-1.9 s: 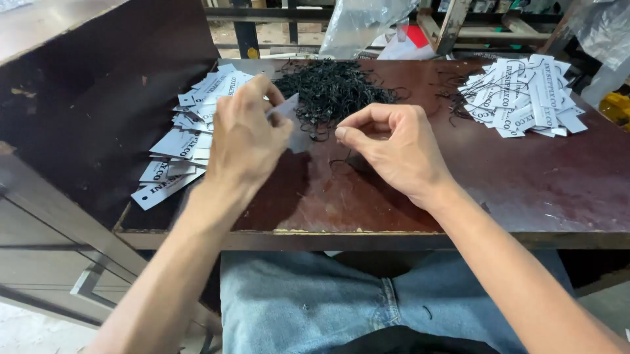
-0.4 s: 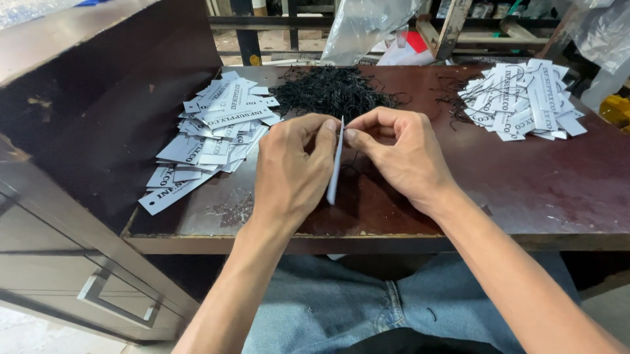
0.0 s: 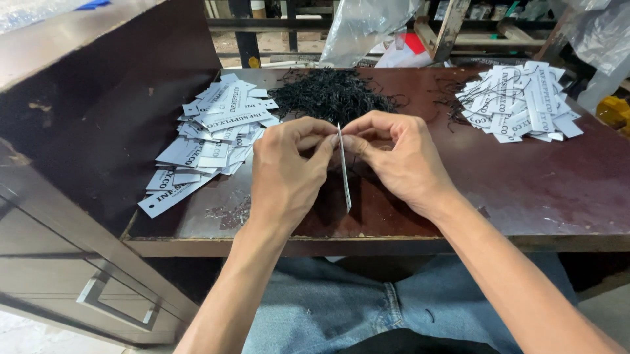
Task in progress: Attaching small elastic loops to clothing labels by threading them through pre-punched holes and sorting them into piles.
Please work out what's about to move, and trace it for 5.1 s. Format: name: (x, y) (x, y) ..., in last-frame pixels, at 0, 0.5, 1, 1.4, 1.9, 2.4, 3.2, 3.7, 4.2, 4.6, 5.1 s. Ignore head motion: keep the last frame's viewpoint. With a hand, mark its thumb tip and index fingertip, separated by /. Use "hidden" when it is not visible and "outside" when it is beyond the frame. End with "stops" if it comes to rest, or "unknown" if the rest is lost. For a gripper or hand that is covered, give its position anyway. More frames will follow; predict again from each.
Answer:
white printed clothing label: (345, 167) (332, 166) (339, 165) (350, 164) (364, 155) (383, 148) (495, 89) (551, 103) stops
thin black elastic loop: (352, 163) (342, 159) (330, 145) (327, 133) (317, 120) (303, 112) (462, 77) hidden hidden hidden hidden
left hand: (331, 138)/(341, 129) (328, 141)/(335, 136) (327, 140)/(329, 139) (319, 138)/(324, 136) (275, 124)/(283, 119) (230, 112)/(234, 122) (268, 150)/(270, 157) (268, 155)/(272, 162) (322, 147)/(323, 139) (309, 138)/(310, 141) (348, 145)/(350, 158)
right hand: (330, 136)/(331, 132) (332, 143)/(336, 138) (323, 157)/(327, 142) (351, 161)/(345, 141) (363, 152)/(362, 132) (382, 145)/(382, 136) (496, 95)/(501, 79) (548, 79)/(560, 84) (388, 136)/(385, 129) (357, 152)/(353, 146) (344, 124)/(343, 138)

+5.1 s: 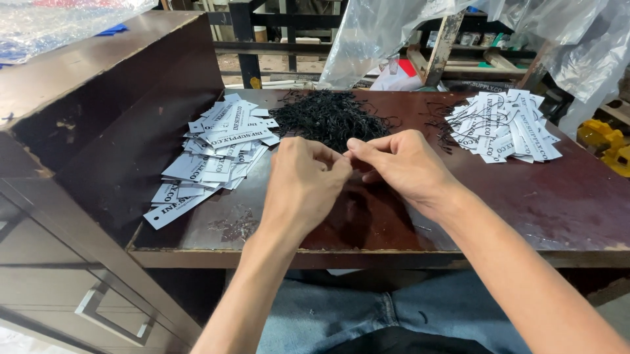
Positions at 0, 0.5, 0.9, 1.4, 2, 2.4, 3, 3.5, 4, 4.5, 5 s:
thin black elastic loop: (348, 163) (353, 172) (356, 166) (323, 156) (285, 174) (286, 163) (279, 173) (297, 172) (300, 168) (297, 178) (283, 182)
thin black elastic loop: hidden hidden hidden hidden hidden hidden hidden (322, 167) (353, 168) (350, 170) (361, 170)
left hand: (344, 162)/(346, 175) (339, 161)/(349, 180) (337, 146)/(337, 155) (297, 132)/(298, 142) (270, 121)/(269, 129) (250, 116)/(246, 125) (275, 119)/(277, 126) (299, 118)/(303, 126) (303, 138)/(309, 142) (302, 144)/(312, 149) (282, 144)/(292, 147)
right hand: (341, 143)/(340, 155) (352, 154)/(343, 159) (354, 167)/(346, 176) (351, 182)/(352, 193) (362, 188)/(360, 197) (380, 175)/(381, 181) (385, 169)/(381, 169) (307, 145)/(302, 136) (348, 115)/(347, 112) (349, 124)/(345, 131) (359, 130)/(360, 122)

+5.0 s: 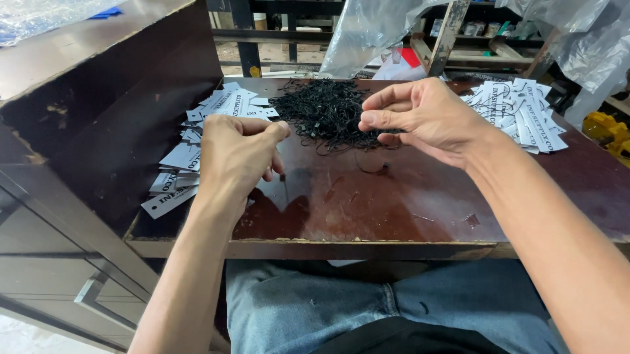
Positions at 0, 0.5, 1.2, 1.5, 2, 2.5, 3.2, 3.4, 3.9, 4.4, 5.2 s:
thin black elastic loop: (282, 172) (298, 152) (353, 143) (358, 144) (357, 151) (346, 149) (355, 136) (367, 147) (376, 159) (373, 158) (365, 156)
thin black elastic loop: (362, 160) (369, 160) hidden hidden hidden hidden hidden hidden (374, 167) stops
left hand: (282, 132)/(292, 136) (281, 122)/(288, 125) (350, 159)/(363, 160) (355, 169)/(368, 166) (343, 140)/(359, 155) (336, 145)/(348, 149) (363, 164)/(367, 179) (360, 176)/(370, 192) (334, 136)/(348, 143) (346, 121)/(347, 100) (330, 135)/(345, 127)
right hand: (361, 118)/(362, 111) (375, 118)/(372, 114) (342, 101)/(338, 111) (342, 97)/(339, 107) (343, 122)/(341, 154) (345, 125)/(342, 139) (341, 107)/(341, 118) (351, 98)/(350, 109) (350, 97)/(348, 103) (348, 103)/(341, 109) (344, 127)/(344, 133)

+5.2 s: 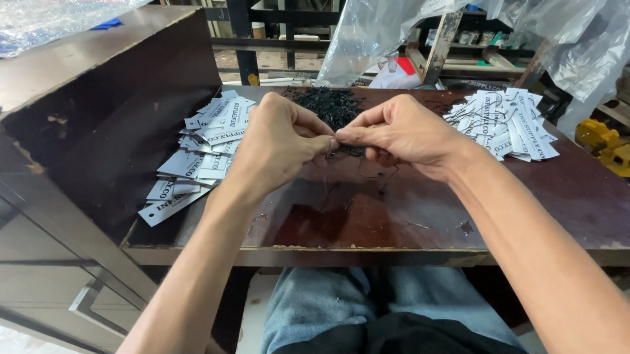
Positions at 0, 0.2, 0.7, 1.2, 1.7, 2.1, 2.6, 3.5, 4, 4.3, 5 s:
white printed clothing label: (225, 135) (236, 133) (246, 132) (269, 126) (332, 166) (340, 169) (335, 169) (359, 174) (343, 196) (340, 197) (342, 192)
thin black elastic loop: (359, 165) (378, 177) (384, 168) (377, 169) (364, 162) (362, 164) (360, 162) (343, 148) (329, 168) (327, 162) (326, 153)
left hand: (325, 144)/(339, 137) (301, 140)/(303, 126) (241, 136)/(246, 125) (266, 123)/(273, 132) (326, 150)/(334, 145) (349, 142)/(350, 142) (339, 137)/(348, 136) (339, 151)/(341, 142) (314, 158)/(319, 152) (315, 158)/(322, 153) (314, 134)/(318, 138)
right hand: (339, 137)/(339, 142) (345, 141)/(344, 150) (355, 142)/(357, 132) (349, 139)/(351, 131) (352, 147)/(357, 138) (352, 150)/(354, 135) (350, 141)/(358, 135) (344, 145)/(350, 134) (333, 188)/(346, 171) (335, 201)/(349, 185) (329, 210)/(345, 189)

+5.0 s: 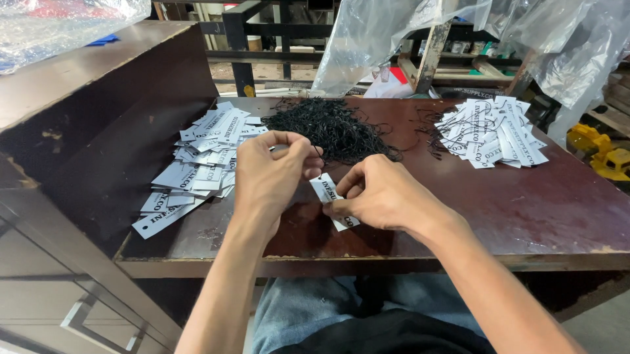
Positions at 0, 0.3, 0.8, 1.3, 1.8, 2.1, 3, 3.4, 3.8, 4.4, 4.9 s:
white printed clothing label: (334, 202) (335, 199) (336, 191) (410, 130) (524, 114) (521, 126) (528, 147) stops
thin black elastic loop: (319, 162) (306, 130) (273, 84) (342, 111) (495, 101) (494, 112) hidden hidden hidden hidden hidden
thin black elastic loop: hidden hidden hidden (364, 181) (364, 181) (364, 181) (361, 178) (358, 178) (358, 174) (340, 172) (335, 191)
left hand: (307, 144)/(311, 148) (292, 119)/(300, 121) (247, 63)/(258, 74) (286, 121)/(288, 125) (317, 166)/(320, 172) (316, 167)/(321, 175) (323, 167)/(329, 166) (358, 146)/(369, 179) (355, 150)/(352, 153) (290, 134)/(287, 139) (335, 159)/(336, 158)
right hand: (324, 219)/(339, 198) (336, 212)/(344, 190) (332, 207)/(345, 194) (415, 141)/(423, 140) (525, 132)/(534, 130) (525, 137)/(536, 139) (374, 177)/(377, 182) (354, 172)/(355, 172) (358, 193)/(361, 181) (382, 201)/(382, 197) (323, 151)/(322, 147)

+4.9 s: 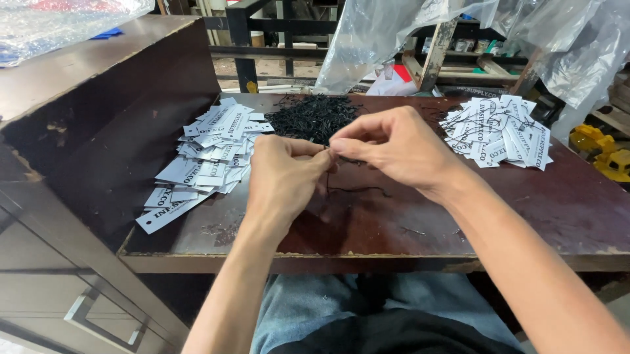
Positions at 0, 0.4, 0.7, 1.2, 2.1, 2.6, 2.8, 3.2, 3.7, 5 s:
white printed clothing label: (232, 122) (232, 122) (235, 119) (239, 114) (251, 115) (318, 147) (322, 152) (324, 143) (321, 139) (333, 151)
left hand: (340, 155)/(340, 154) (325, 160)/(329, 150) (265, 124)/(269, 117) (237, 134)/(235, 124) (223, 118)/(234, 117) (302, 153)/(307, 143) (312, 150)/(315, 142) (317, 138)/(327, 137) (320, 155)/(327, 144) (321, 161)/(333, 155)
right hand: (328, 146)/(327, 142) (325, 140)/(325, 141) (334, 145)/(335, 144) (343, 149)/(340, 147) (335, 155)/(335, 146) (324, 167)/(325, 153) (319, 170)/(323, 153) (321, 164)/(326, 148) (328, 168)/(329, 145) (330, 162)/(337, 140)

